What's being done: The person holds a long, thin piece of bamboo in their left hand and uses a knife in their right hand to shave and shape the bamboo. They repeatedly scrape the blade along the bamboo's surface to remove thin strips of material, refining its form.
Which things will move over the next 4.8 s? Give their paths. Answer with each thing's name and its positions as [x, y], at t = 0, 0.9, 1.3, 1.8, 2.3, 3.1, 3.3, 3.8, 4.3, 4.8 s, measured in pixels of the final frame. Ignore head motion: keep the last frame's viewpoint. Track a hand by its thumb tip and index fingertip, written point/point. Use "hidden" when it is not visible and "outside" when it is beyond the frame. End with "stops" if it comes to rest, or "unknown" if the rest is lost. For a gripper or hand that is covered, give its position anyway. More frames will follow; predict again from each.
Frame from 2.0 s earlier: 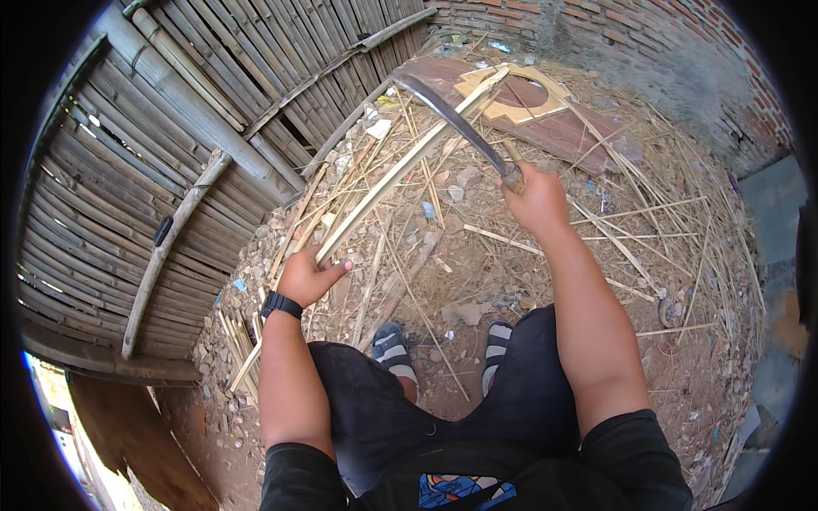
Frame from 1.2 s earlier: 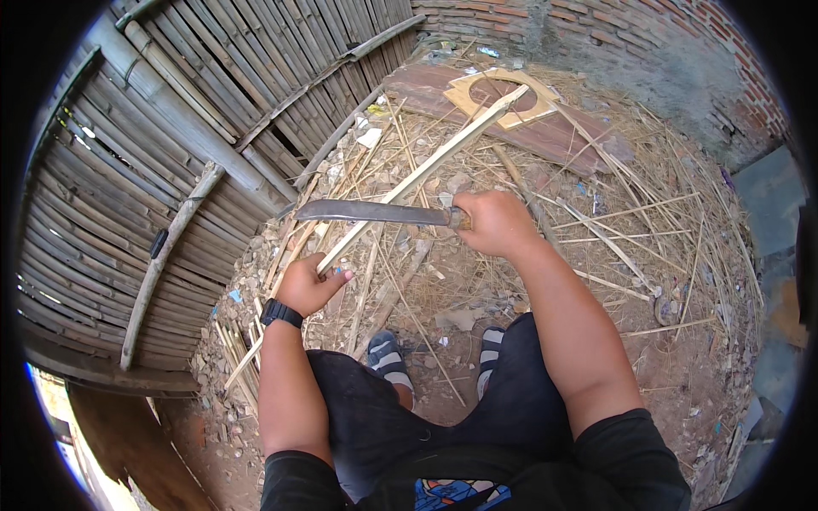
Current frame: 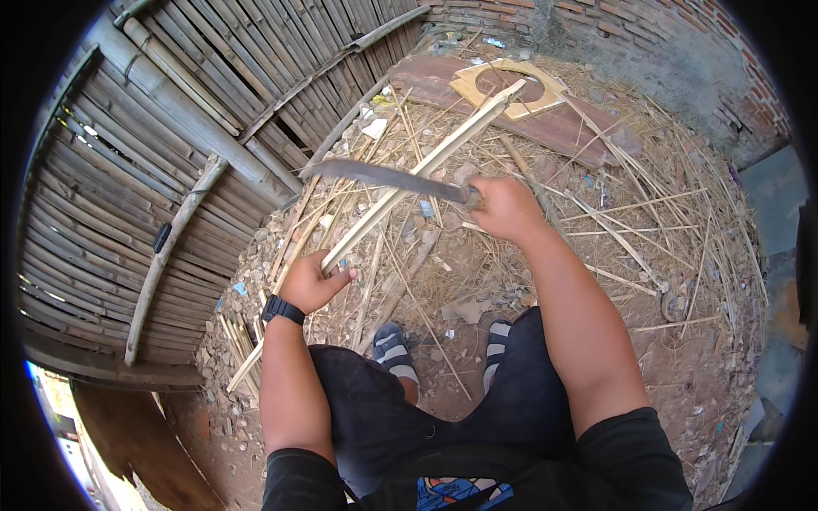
long bamboo strip: [390, 201] [401, 203] [392, 206] [368, 170] [388, 194] [383, 207] [382, 204] [377, 203] [387, 194] [388, 194]
machete with wooden handle: [399, 180] [390, 212] [421, 171] [383, 201] [369, 217] [387, 196] [430, 142] [434, 131] [427, 141] [423, 146]
left hand: [354, 275]/[333, 276] [364, 280]/[346, 265] [360, 282]/[345, 266] [359, 260]/[338, 244] [364, 249]/[342, 246] [358, 257]/[334, 255] [360, 259]/[335, 262] [355, 258]/[332, 261] [359, 261]/[345, 262] [359, 262]/[350, 260]
right hand: [472, 209]/[475, 194] [465, 223]/[466, 207] [481, 211]/[482, 190] [465, 225]/[460, 199] [455, 229]/[450, 205] [455, 222]/[460, 202] [472, 196]/[478, 177] [479, 193]/[487, 178] [490, 196]/[492, 173] [486, 193]/[493, 180]

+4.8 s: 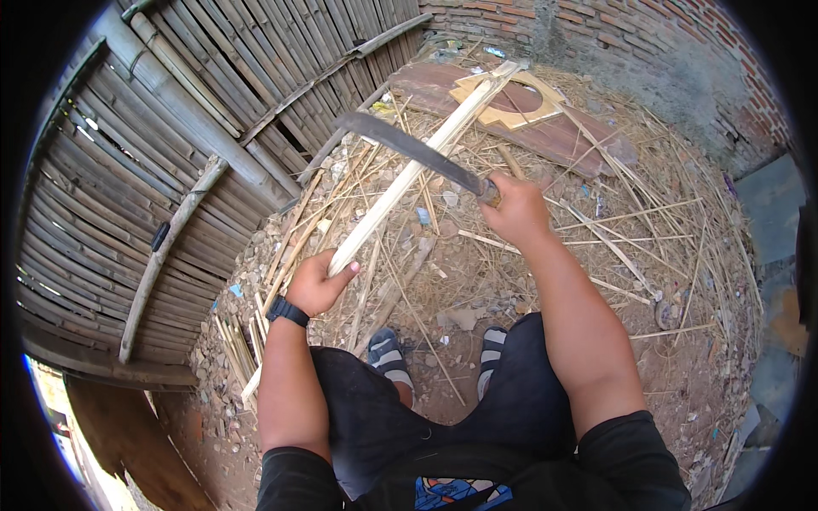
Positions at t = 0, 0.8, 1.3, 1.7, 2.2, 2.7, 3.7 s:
long bamboo strip: [387, 201] [370, 203] [374, 205] [385, 211] [389, 206] [414, 214] [342, 229]
machete with wooden handle: [423, 153] [450, 135] [419, 167] [391, 223] [414, 166] [465, 129] [547, 148]
left hand: [357, 266]/[348, 265] [342, 255]/[321, 258] [346, 258]/[323, 263] [352, 259]/[330, 262] [358, 256]/[336, 260] [396, 248]/[370, 238] [123, 324]/[143, 272]
right hand: [484, 201]/[491, 188] [491, 193]/[499, 176] [470, 212]/[481, 198] [462, 237]/[469, 216] [442, 239]/[448, 227] [445, 193]/[446, 193] [509, 167]/[496, 178]

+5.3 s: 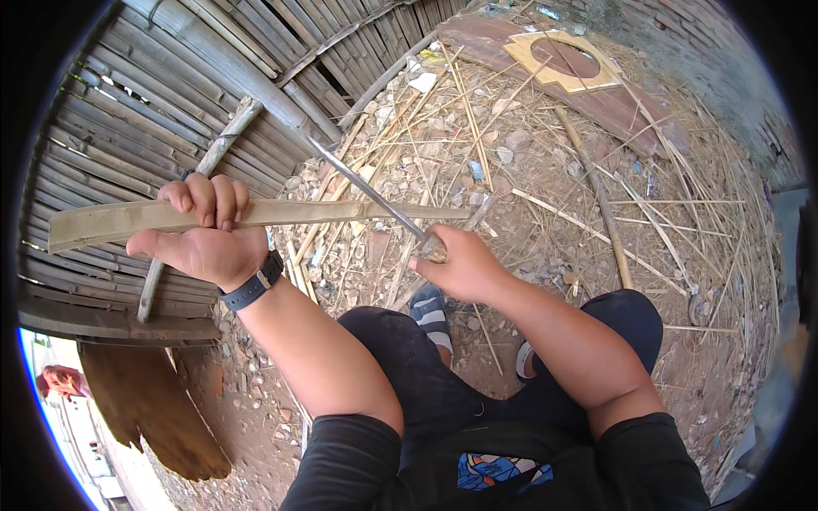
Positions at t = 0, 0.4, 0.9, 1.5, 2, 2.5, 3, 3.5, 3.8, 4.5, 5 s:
long bamboo strip: [345, 211] [345, 212] [352, 213] [360, 207] [362, 208] [363, 206] [364, 207] [367, 206] [335, 220] [345, 212] [345, 212]
machete with wooden handle: [376, 197] [349, 208] [347, 211] [341, 207] [362, 203] [431, 207] [367, 213] [347, 213] [361, 231] [375, 206] [400, 208]
left hand: [121, 260]/[185, 201] [120, 263]/[177, 212] [119, 266]/[177, 211] [116, 261]/[184, 202] [116, 259]/[183, 199] [114, 260]/[184, 201] [115, 263]/[181, 203] [114, 254]/[183, 192] [128, 266]/[173, 221] [119, 260]/[178, 204] [120, 258]/[176, 202]
right hand: [416, 265]/[428, 245] [409, 263]/[413, 243] [414, 268]/[412, 247] [410, 270]/[408, 237] [421, 261]/[421, 237] [464, 257]/[466, 241] [414, 267]/[415, 246] [417, 265]/[417, 246] [416, 284]/[415, 265] [423, 266]/[425, 246] [440, 265]/[440, 249]

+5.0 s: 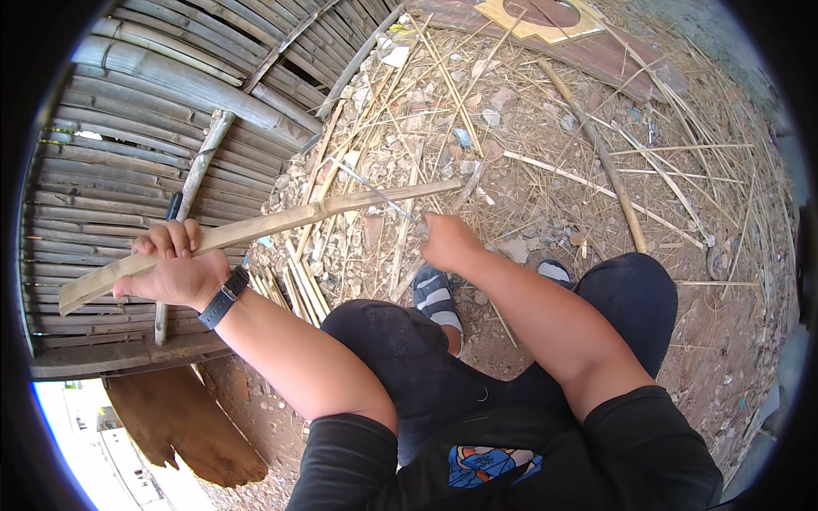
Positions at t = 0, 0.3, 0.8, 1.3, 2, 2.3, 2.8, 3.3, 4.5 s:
long bamboo strip: [311, 212] [317, 210] [317, 210] [319, 206] [317, 206] [294, 219] [273, 207] [306, 200] [532, 58]
machete with wooden handle: [380, 193] [387, 193] [361, 205] [405, 200] [437, 193] [387, 180] [441, 109] [594, 53] [550, 14]
left hand: [111, 304]/[148, 242] [104, 302]/[148, 238] [110, 304]/[151, 241] [104, 302]/[146, 239] [110, 301]/[148, 240] [95, 387]/[113, 342] [120, 442]/[128, 414] [110, 413]/[120, 381] [552, 189]/[500, 106]
right hand: [429, 246]/[428, 229] [431, 245]/[435, 231] [426, 251]/[428, 229] [448, 249]/[452, 235] [464, 248]/[471, 233] [449, 220]/[450, 200] [520, 154]/[514, 126] [593, 111]/[609, 103] [550, 106]/[563, 93]

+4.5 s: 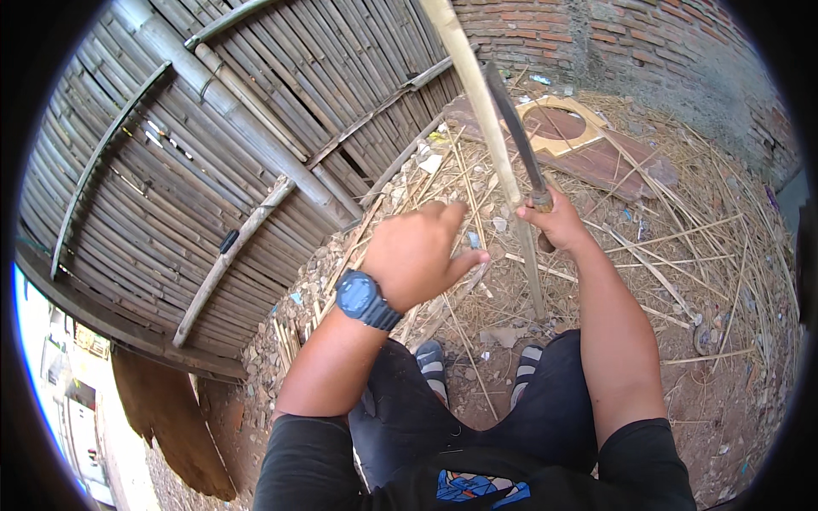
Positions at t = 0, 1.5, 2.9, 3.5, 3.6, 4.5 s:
long bamboo strip: [506, 176] [440, 234] [383, 261] [361, 268] [361, 267] [368, 264]
machete with wooden handle: [520, 141] [432, 191] [459, 213] [440, 280] [436, 277] [473, 288]
left hand: [484, 259]/[459, 213] [280, 180]/[285, 168] [181, 247]/[220, 221] [176, 258]/[208, 235] [177, 257]/[210, 234] [183, 246]/[212, 227]
right hand: [516, 212]/[529, 201] [457, 254]/[465, 240] [491, 258]/[503, 238] [449, 326]/[456, 315] [449, 323]/[457, 311] [469, 332]/[474, 327]

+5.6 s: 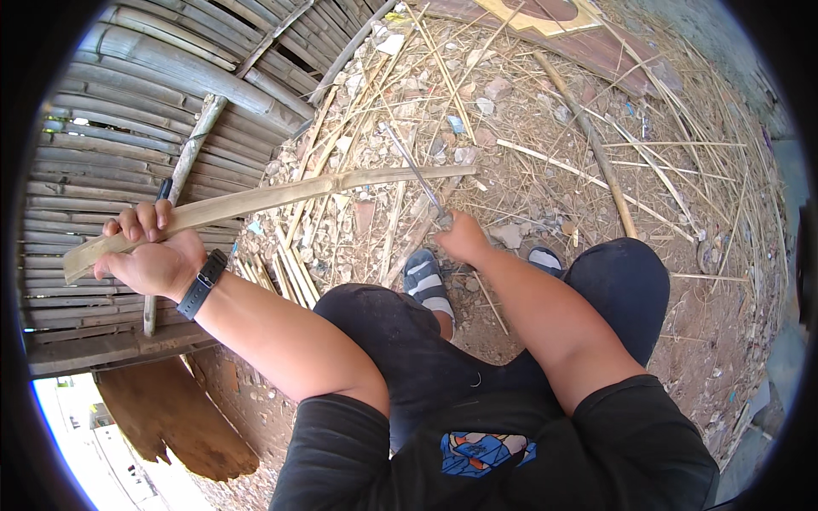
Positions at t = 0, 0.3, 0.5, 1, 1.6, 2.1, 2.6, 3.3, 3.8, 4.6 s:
machete with wooden handle: [415, 172] [334, 182] [384, 172] [350, 171] [360, 169] [376, 169] [354, 183] [342, 179] [348, 189] [397, 181]
left hand: [88, 274]/[113, 223] [85, 273]/[111, 222] [81, 270]/[111, 218] [83, 274]/[109, 222] [85, 276]/[110, 223] [85, 268]/[113, 219] [95, 272]/[119, 228] [96, 275]/[112, 223] [96, 278]/[114, 225] [98, 290]/[121, 229]
right hand: [439, 231]/[446, 221] [392, 244]/[396, 219] [419, 234]/[425, 214] [396, 234]/[399, 208] [408, 234]/[413, 211] [410, 234]/[413, 217] [401, 245]/[405, 222] [391, 244]/[397, 223] [402, 248]/[406, 227] [420, 240]/[427, 224]

